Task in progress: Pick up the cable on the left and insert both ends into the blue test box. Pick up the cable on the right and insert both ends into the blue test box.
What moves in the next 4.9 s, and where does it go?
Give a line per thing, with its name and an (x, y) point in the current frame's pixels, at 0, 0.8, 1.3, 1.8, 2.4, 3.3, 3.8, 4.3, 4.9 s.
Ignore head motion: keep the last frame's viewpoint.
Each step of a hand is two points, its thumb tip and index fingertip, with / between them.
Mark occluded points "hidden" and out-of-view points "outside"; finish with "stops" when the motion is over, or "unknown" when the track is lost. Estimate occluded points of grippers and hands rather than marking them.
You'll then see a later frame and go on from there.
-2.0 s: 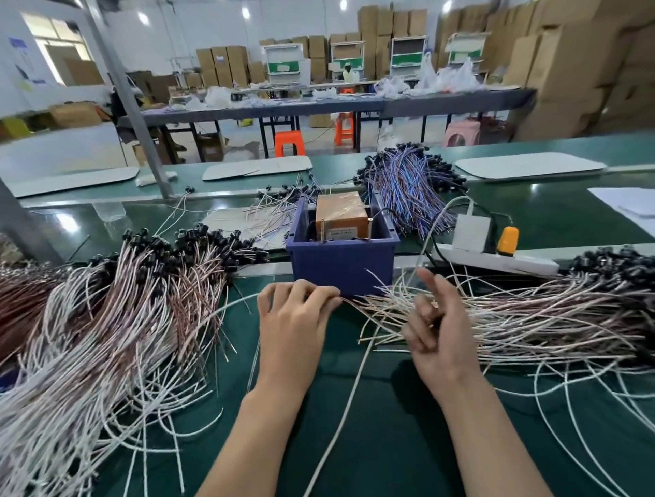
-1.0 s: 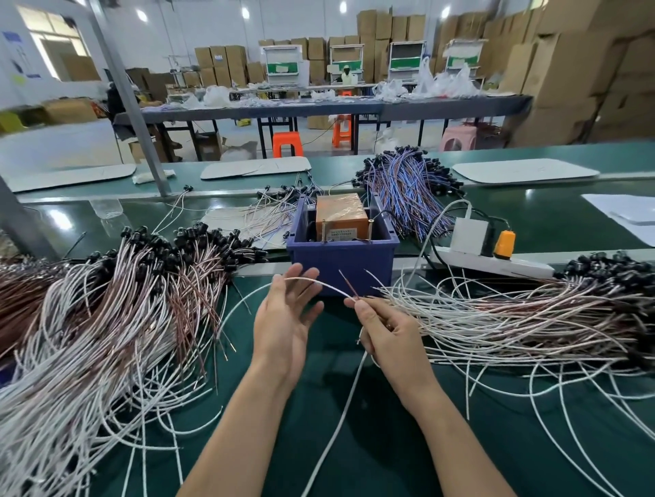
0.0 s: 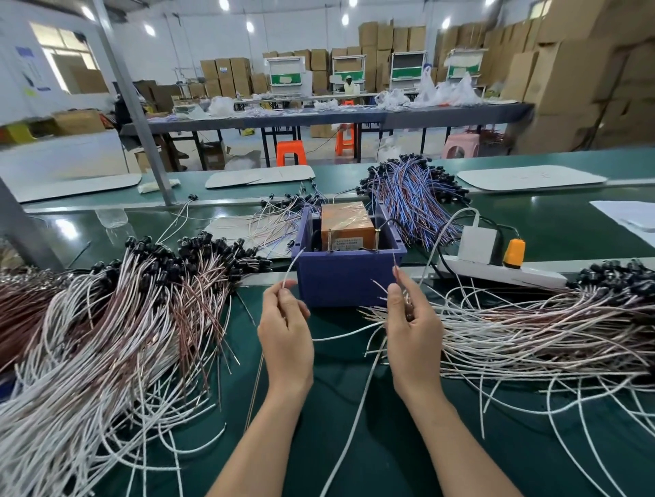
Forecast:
white and brown cable with black lamp socket: (331, 338) (338, 328) (339, 330) (339, 330) (339, 333) (294, 333) (309, 348) (316, 348) (424, 264)
left hand: (283, 290)/(299, 282) (304, 277)/(307, 277) (303, 276)/(307, 277) (305, 277)/(310, 277) (306, 277)/(309, 279) (380, 312)/(385, 280) (417, 354)/(417, 345) (414, 349)/(420, 344) (408, 276)/(421, 271)
right hand: (394, 286)/(392, 268) (392, 271)/(388, 277) (389, 272)/(385, 276) (388, 272)/(385, 277) (385, 275)/(384, 276) (393, 285)/(377, 290) (488, 293)/(451, 325) (523, 300)/(516, 341) (510, 310)/(562, 283)

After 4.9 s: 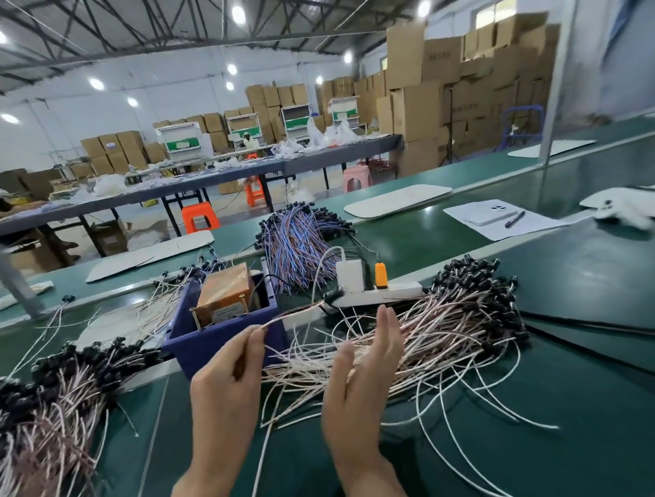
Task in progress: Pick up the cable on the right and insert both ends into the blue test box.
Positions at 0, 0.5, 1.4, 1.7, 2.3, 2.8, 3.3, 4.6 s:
left hand: (262, 337)/(273, 328) (378, 282)/(370, 264) (211, 426)/(215, 398) (173, 448)/(174, 411) outside/(24, 455) outside outside outside
right hand: (351, 341)/(383, 304) (371, 345)/(399, 306) (205, 431)/(186, 401) (218, 428)/(203, 402) (225, 427)/(209, 410) (232, 419)/(210, 408) (247, 398)/(220, 396) (259, 388)/(238, 384)

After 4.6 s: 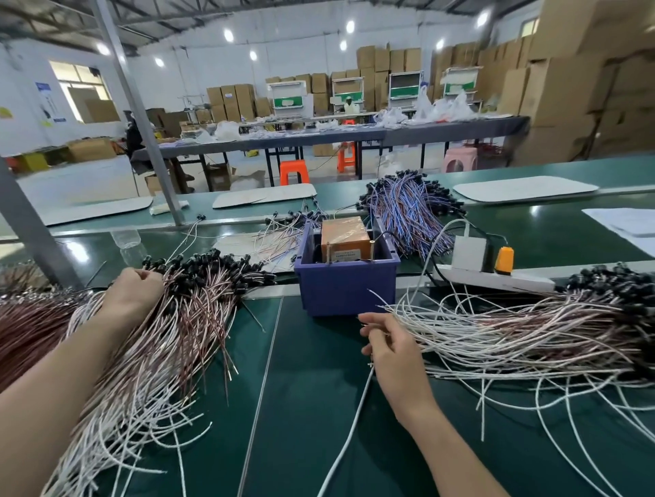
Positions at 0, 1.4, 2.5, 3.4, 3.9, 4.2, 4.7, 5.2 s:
white and brown cable with black lamp socket: hidden (288, 379) (345, 328) (327, 303) (325, 314) (312, 343) (327, 326) (332, 328)
left hand: (154, 272)/(147, 284) (392, 346)/(395, 343) (330, 326)/(336, 328) (316, 309)/(323, 322) (278, 298)/(294, 297) (265, 304)/(282, 295) (286, 288)/(279, 271) (293, 289)/(296, 285)
right hand: (372, 329)/(357, 318) (432, 294)/(433, 326) (440, 297)/(443, 310) (373, 320)/(362, 316) (361, 332)/(353, 330) (360, 334)/(352, 328) (390, 285)/(385, 284) (389, 285)/(384, 277)

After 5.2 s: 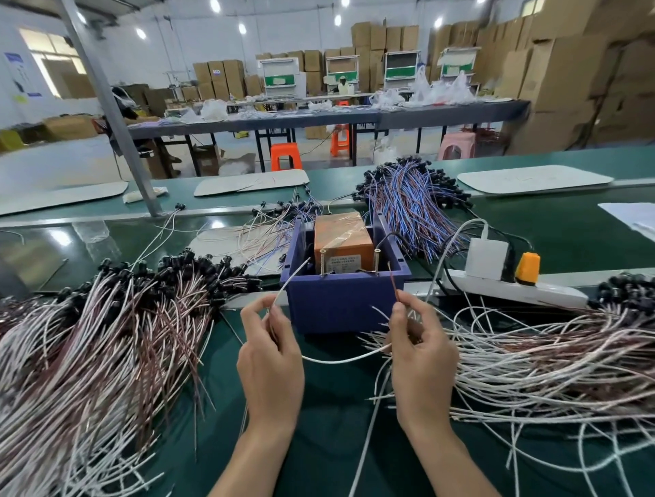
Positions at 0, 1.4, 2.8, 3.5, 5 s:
white and brown cable with black lamp socket: (327, 362) (330, 367) (330, 367) (331, 368) (298, 394)
left hand: (278, 310)/(282, 305) (283, 312)/(290, 307) (280, 312)/(288, 308) (281, 313)/(288, 307) (413, 382)/(415, 359)
right hand: (398, 306)/(392, 297) (392, 310)/(384, 295) (389, 309)/(382, 296) (391, 310)/(385, 299) (462, 311)/(471, 355)

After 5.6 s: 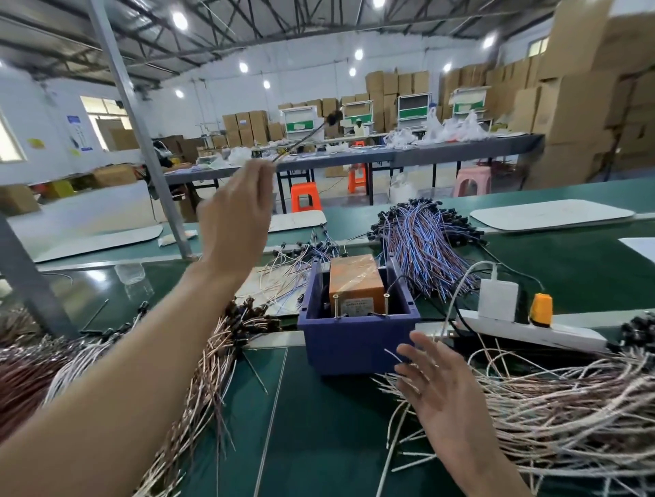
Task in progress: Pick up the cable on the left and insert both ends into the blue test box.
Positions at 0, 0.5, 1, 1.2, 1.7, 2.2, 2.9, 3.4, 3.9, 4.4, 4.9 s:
white and brown cable with black lamp socket: hidden hidden hidden hidden (305, 470) (345, 382) (320, 362) (331, 423) (341, 415) (355, 406) (347, 401)
left hand: (270, 166)/(268, 167) (234, 282)/(232, 276) (230, 345)/(218, 332) (221, 321)/(219, 325) (421, 417)/(420, 413) (335, 379)/(332, 370) (274, 355)/(300, 354) (281, 357)/(296, 392) (305, 357)/(312, 396) (339, 368)/(353, 360) (309, 361)/(318, 378)
right hand: (435, 345)/(405, 337) (398, 361)/(375, 357) (375, 380)/(358, 379) (377, 383)/(358, 384) (463, 346)/(432, 348) (425, 359)/(405, 355) (366, 391)/(354, 393) (375, 383)/(362, 378) (395, 358)/(377, 354) (398, 355)/(381, 347) (394, 355)/(394, 352)

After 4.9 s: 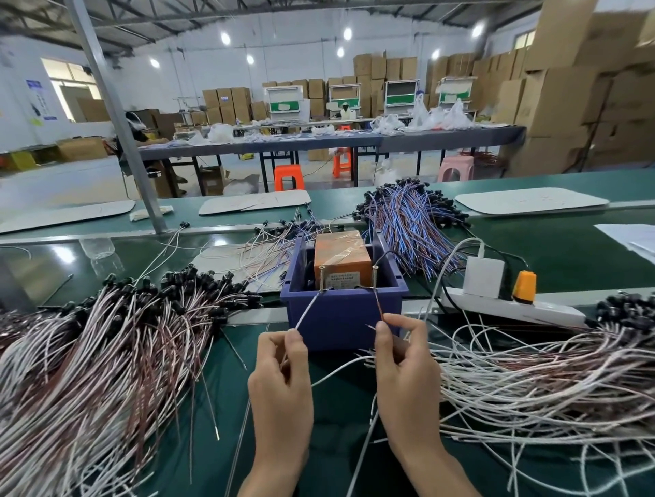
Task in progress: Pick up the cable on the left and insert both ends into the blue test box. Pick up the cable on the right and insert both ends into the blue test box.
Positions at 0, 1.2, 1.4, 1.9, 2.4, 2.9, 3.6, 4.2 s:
white and brown cable with black lamp socket: (332, 374) (332, 360) (333, 358) (327, 353) (318, 375) (314, 371) (550, 308) hidden
left hand: (292, 332)/(301, 351) (299, 323)/(304, 338) (299, 324)/(306, 337) (275, 324)/(292, 329) (246, 350)/(188, 348) (414, 417)/(420, 421) (553, 304)/(543, 307) (453, 342)/(472, 310)
right hand: (382, 327)/(381, 324) (380, 317)/(378, 323) (379, 318)/(379, 326) (380, 321)/(376, 318) (418, 332)/(397, 344) (499, 328)/(480, 333) outside (447, 343)/(461, 290)

